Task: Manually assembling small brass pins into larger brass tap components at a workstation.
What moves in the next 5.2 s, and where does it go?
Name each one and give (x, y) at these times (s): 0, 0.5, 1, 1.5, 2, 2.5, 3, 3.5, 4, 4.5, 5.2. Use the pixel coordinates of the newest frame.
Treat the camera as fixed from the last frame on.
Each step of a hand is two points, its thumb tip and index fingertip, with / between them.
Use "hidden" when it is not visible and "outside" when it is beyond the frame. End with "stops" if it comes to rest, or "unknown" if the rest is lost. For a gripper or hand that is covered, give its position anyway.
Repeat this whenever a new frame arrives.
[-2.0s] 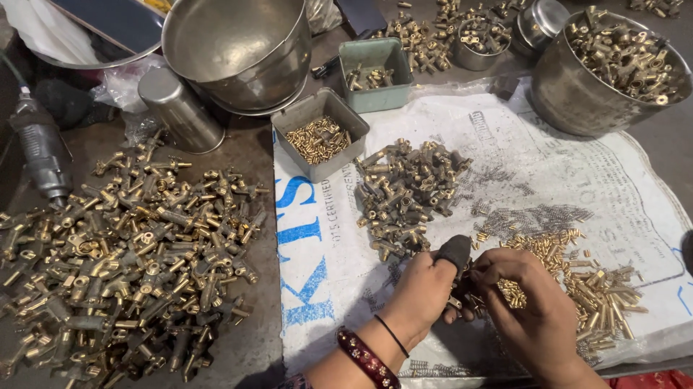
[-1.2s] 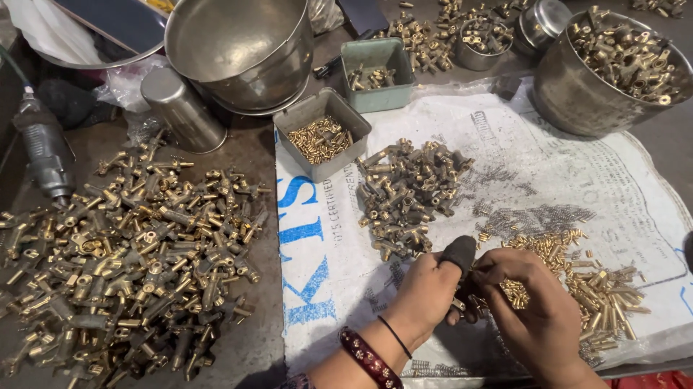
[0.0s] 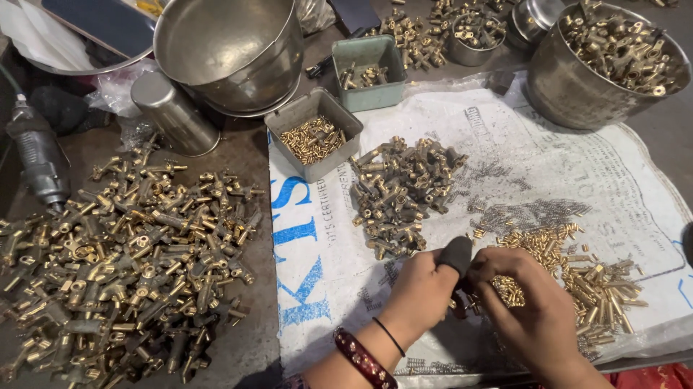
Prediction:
handful of brass tap bodies: (460, 295) (453, 286) (453, 288) (454, 288) (453, 287) (456, 285) (457, 289) (464, 302) (464, 303) (461, 302) (449, 281)
left hand: (457, 261)/(459, 284) (444, 252)/(454, 267) (448, 246)/(457, 275) (450, 249)/(460, 274) (448, 243)/(459, 270) (449, 247)/(463, 275) (460, 244)/(479, 273) (478, 259)/(486, 292) (480, 260)/(500, 278) (472, 258)/(485, 291) (448, 232)/(469, 274)
right hand: (479, 284)/(487, 270) (468, 285)/(479, 273) (468, 283)/(478, 276) (467, 285)/(476, 278) (465, 283)/(473, 278) (480, 283)/(486, 275) (491, 274)/(491, 252) (494, 283)/(491, 248) (495, 275)/(499, 248) (491, 281)/(488, 248) (513, 261)/(507, 246)

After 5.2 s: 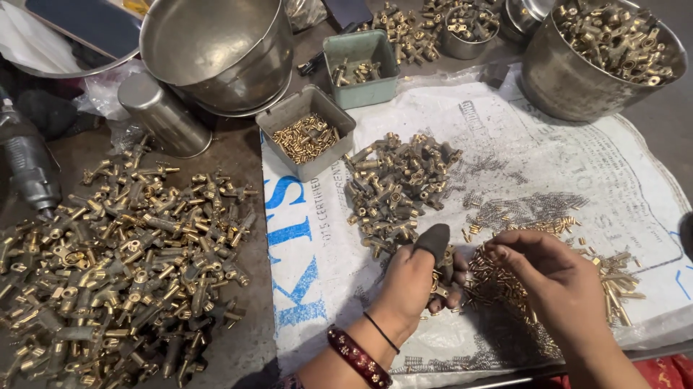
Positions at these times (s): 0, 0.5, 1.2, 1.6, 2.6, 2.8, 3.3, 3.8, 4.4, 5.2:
handful of brass tap bodies: (443, 277) (445, 277) (447, 279) (443, 280) (450, 289) (453, 293) hidden hidden hidden hidden
handful of brass tap bodies: hidden hidden hidden hidden hidden hidden hidden hidden (375, 241) (444, 317)
left hand: (441, 228)/(462, 269) (442, 230)/(465, 270) (447, 235)/(463, 274) (437, 231)/(458, 273) (447, 248)/(450, 286) (447, 261)/(456, 287) (415, 255)/(424, 242) (271, 258)/(267, 214) (367, 264)/(371, 239) (449, 343)/(450, 300)
right hand: (507, 255)/(501, 240) (508, 252)/(503, 240) (474, 244)/(470, 228) (467, 238)/(461, 226) (469, 290)/(467, 271) (468, 292)/(470, 279) (490, 307)/(495, 289) (499, 304)/(502, 290) (445, 309)/(441, 295) (469, 327)/(468, 310)

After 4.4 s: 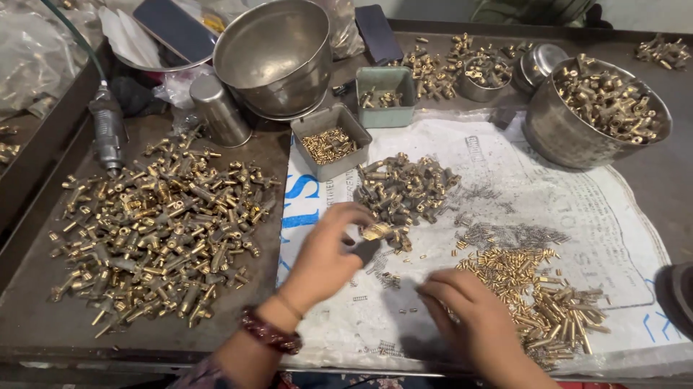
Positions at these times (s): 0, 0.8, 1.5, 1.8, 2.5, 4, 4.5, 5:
handful of brass tap bodies: (375, 231) (422, 303) (351, 342) (403, 306) (362, 270) (450, 321) (436, 303) (435, 316)
heap of long brass pins: (563, 313) (563, 313) (545, 315) (494, 282) (476, 249) stops
left hand: (365, 250)/(372, 229) (422, 325)/(429, 290) (339, 359)/(353, 352) (408, 326)/(417, 320) (366, 299)/(379, 274) (453, 304)/(470, 304) (438, 269)/(449, 307) (437, 289)/(452, 307)
right hand: (426, 301)/(424, 287) (442, 315)/(443, 301) (563, 340)/(576, 306) (536, 293)/(546, 267) (516, 261)/(517, 246) (518, 297)/(519, 275) (503, 332)/(490, 305) (459, 308)/(465, 299)

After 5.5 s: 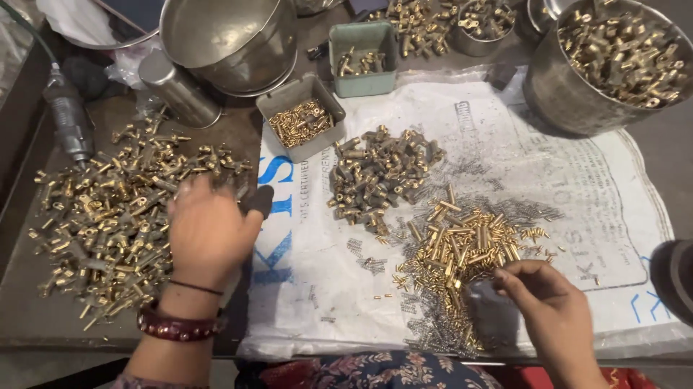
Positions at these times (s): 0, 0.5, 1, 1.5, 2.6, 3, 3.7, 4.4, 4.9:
handful of brass tap bodies: hidden hidden (263, 195) (352, 241) (427, 294) (415, 277) (424, 293) (354, 258) (386, 288)
left hand: (260, 204)/(230, 199) (336, 237)/(346, 213) (250, 185)/(261, 175) (359, 256)/(375, 235) (437, 315)/(428, 287) (422, 295)/(434, 280) (426, 319)/(439, 312) (347, 217)/(367, 252) (384, 253)/(394, 268)
right hand: (504, 279)/(501, 274) (383, 275)/(379, 265) (284, 333)/(266, 315) (436, 306)/(420, 288) (455, 252)/(457, 240) (465, 183)/(467, 176) (442, 305)/(442, 296) (401, 253)/(392, 242) (402, 281)/(404, 266)

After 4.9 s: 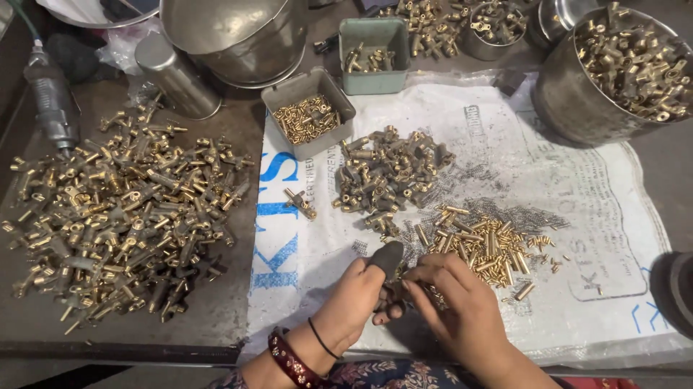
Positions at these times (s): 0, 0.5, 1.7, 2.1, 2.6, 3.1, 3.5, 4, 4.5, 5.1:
handful of brass tap bodies: (391, 293) (369, 275) (353, 253) (403, 287) (397, 264) (400, 267) (406, 273) (407, 276) (406, 277) (361, 250)
left hand: (389, 257)/(399, 272) (375, 256)/(382, 277) (346, 266)/(358, 241) (411, 305)/(423, 284) (401, 281)/(420, 266) (399, 289)/(422, 273) (406, 290)/(418, 278) (402, 293)/(419, 278) (412, 297)/(422, 286) (361, 218)/(377, 243)
right hand: (413, 288)/(415, 272) (397, 244)/(398, 223) (377, 253)/(377, 233) (427, 294)/(432, 284) (471, 212)/(468, 204) (464, 240)/(459, 226) (430, 262)/(422, 260) (431, 296)/(428, 278) (428, 269)/(421, 259) (401, 247)/(394, 237)

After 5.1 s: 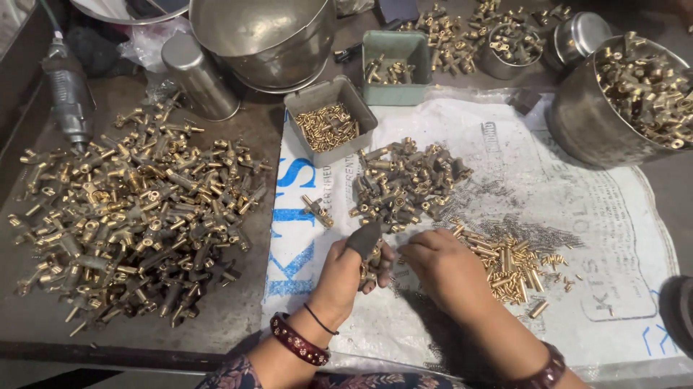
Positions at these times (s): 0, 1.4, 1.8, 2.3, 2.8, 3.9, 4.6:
handful of brass tap bodies: (372, 263) (389, 280) (390, 246) (390, 263) (397, 273) (397, 262) (405, 284)
left hand: (374, 231)/(388, 257) (392, 261)/(408, 274) (395, 248)/(404, 242) (402, 278)/(407, 251) (406, 287)/(414, 266) (411, 270)/(420, 261) (415, 303)/(428, 292)
right hand: (411, 262)/(403, 251) (414, 221)/(426, 217) (439, 251)/(437, 236) (425, 267)/(424, 255) (421, 273)/(426, 262) (475, 233)/(475, 214) (430, 286)/(431, 271)

